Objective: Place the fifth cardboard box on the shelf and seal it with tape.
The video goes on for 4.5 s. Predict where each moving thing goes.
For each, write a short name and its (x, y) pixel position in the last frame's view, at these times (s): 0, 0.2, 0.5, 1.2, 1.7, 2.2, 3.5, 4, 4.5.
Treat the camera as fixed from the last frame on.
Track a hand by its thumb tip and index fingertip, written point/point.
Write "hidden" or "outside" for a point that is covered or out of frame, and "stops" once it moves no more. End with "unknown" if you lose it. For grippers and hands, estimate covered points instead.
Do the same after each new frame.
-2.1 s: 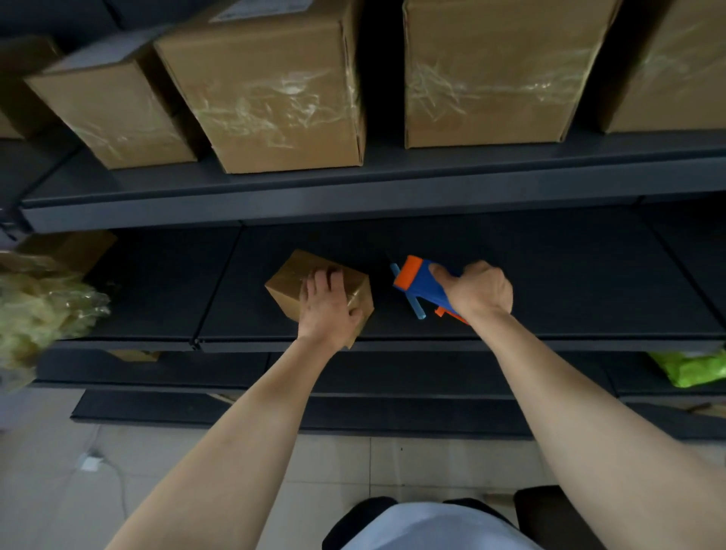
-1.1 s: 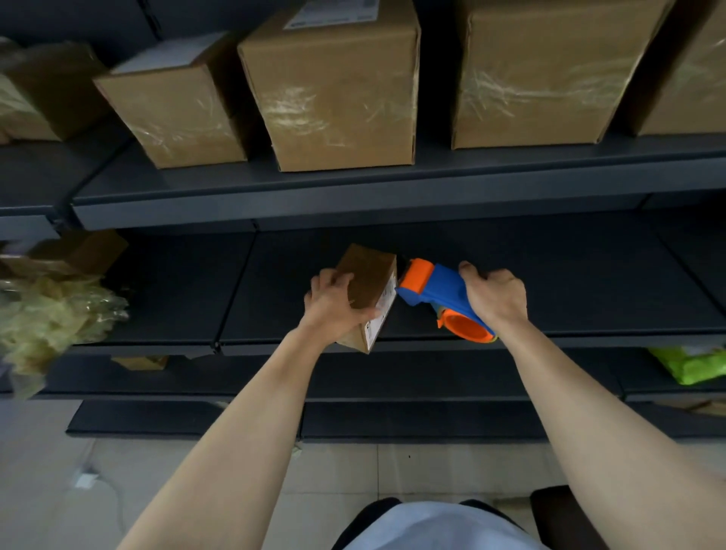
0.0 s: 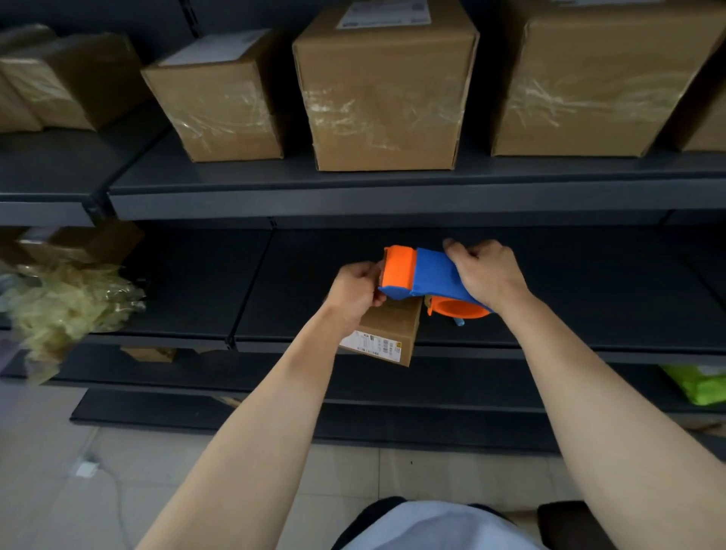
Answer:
small cardboard box with white label: (383, 327) (383, 327) (383, 327) (371, 313) (376, 312) (387, 311) (404, 305) (389, 296) (396, 297)
blue and orange tape dispenser: (436, 281) (454, 288) (485, 314) (472, 319) (470, 319) (495, 334) (458, 312) (476, 319) (440, 339)
left hand: (378, 269)/(389, 278) (344, 261)/(353, 272) (313, 272)/(328, 291) (336, 283)/(322, 300) (355, 267)/(333, 288) (388, 284)/(325, 268) (370, 266)/(369, 280) (376, 250)/(356, 267) (400, 264)/(366, 254)
right hand: (444, 237)/(461, 275) (450, 241)/(478, 283) (470, 273)/(510, 307) (459, 281)/(495, 313) (460, 281)/(484, 312) (490, 296)/(516, 333) (451, 262)/(483, 294) (464, 269)/(495, 302) (446, 297)/(461, 333)

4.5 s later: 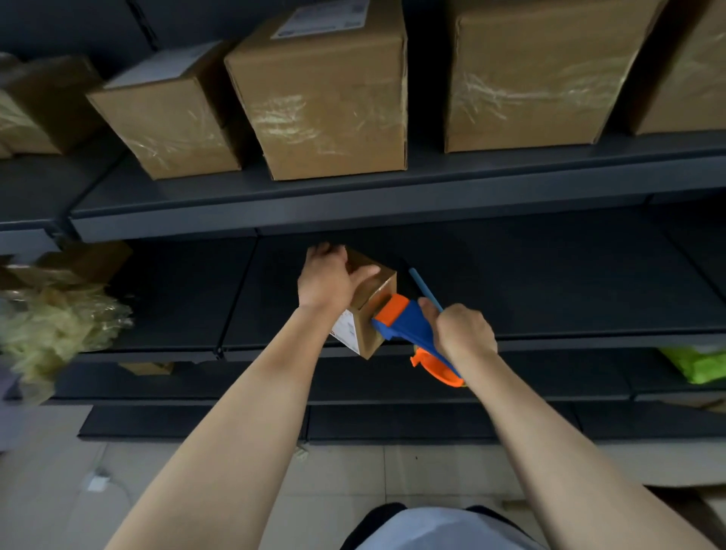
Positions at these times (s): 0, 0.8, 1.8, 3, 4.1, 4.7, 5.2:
small cardboard box with white label: (361, 301) (360, 327) (356, 301) (339, 308) (349, 302) (348, 302) (336, 299)
blue and orange tape dispenser: (420, 337) (384, 313) (428, 355) (394, 310) (427, 364) (413, 335) (385, 308)
left hand: (375, 264)/(343, 257) (343, 282)/(336, 301) (359, 264)/(324, 269) (314, 262)/(319, 280) (343, 255)/(321, 247) (360, 277)/(333, 263) (337, 273)/(315, 271)
right hand: (423, 295)/(441, 329) (367, 277)/(406, 298) (415, 317)/(444, 343) (374, 263)/(414, 290) (413, 321)/(448, 356) (398, 295)/(435, 323) (369, 269)/(408, 290)

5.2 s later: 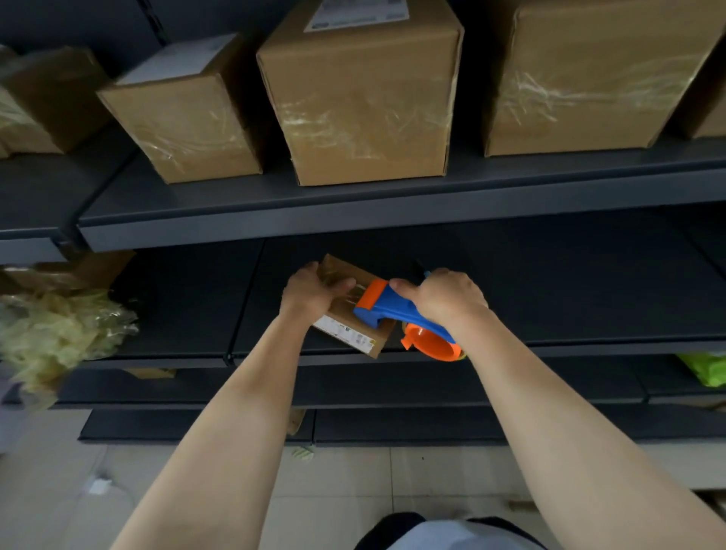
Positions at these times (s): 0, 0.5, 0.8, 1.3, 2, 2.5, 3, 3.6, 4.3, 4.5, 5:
small cardboard box with white label: (354, 306) (362, 312) (363, 315) (369, 318) (370, 316) (372, 315) (373, 315) (374, 315) (370, 317) (373, 316) (380, 304)
blue and orange tape dispenser: (410, 318) (467, 332) (468, 310) (504, 294) (506, 301) stops
left hand: (354, 279)/(330, 276) (355, 286)/(338, 292) (353, 286)/(336, 295) (356, 290)/(318, 285) (339, 282)/(331, 296) (342, 280)/(332, 294) (338, 277)/(334, 307) (330, 279)/(338, 303) (340, 263)/(326, 288) (340, 263)/(321, 278) (387, 326)/(345, 300)
right hand: (391, 276)/(431, 298) (437, 301)/(482, 315) (431, 304)/(451, 296) (497, 314)/(515, 296) (407, 284)/(412, 291) (413, 281)/(411, 299) (409, 282)/(411, 295) (416, 280)/(414, 299) (404, 292)/(401, 304) (410, 308)/(404, 319) (417, 326)/(424, 297)

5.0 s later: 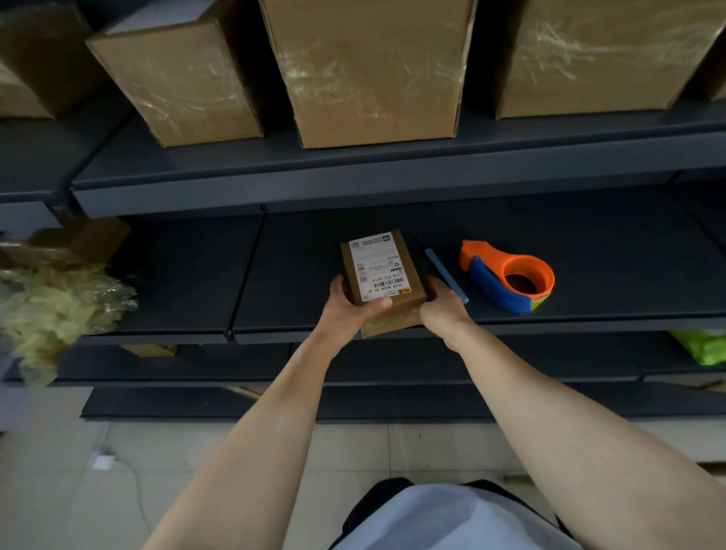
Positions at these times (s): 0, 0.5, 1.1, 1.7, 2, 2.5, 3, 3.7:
small cardboard box with white label: (382, 280) (391, 274) (414, 284) (475, 395) (588, 478) outside outside outside
left hand: (389, 300)/(346, 276) (392, 320)/(361, 275) (417, 337)/(374, 293) (470, 478)/(398, 379) outside/(463, 436) outside outside outside
right hand: (419, 302)/(426, 274) (398, 312)/(406, 276) (427, 329)/(438, 283) (492, 471)/(513, 391) outside/(644, 464) outside outside outside

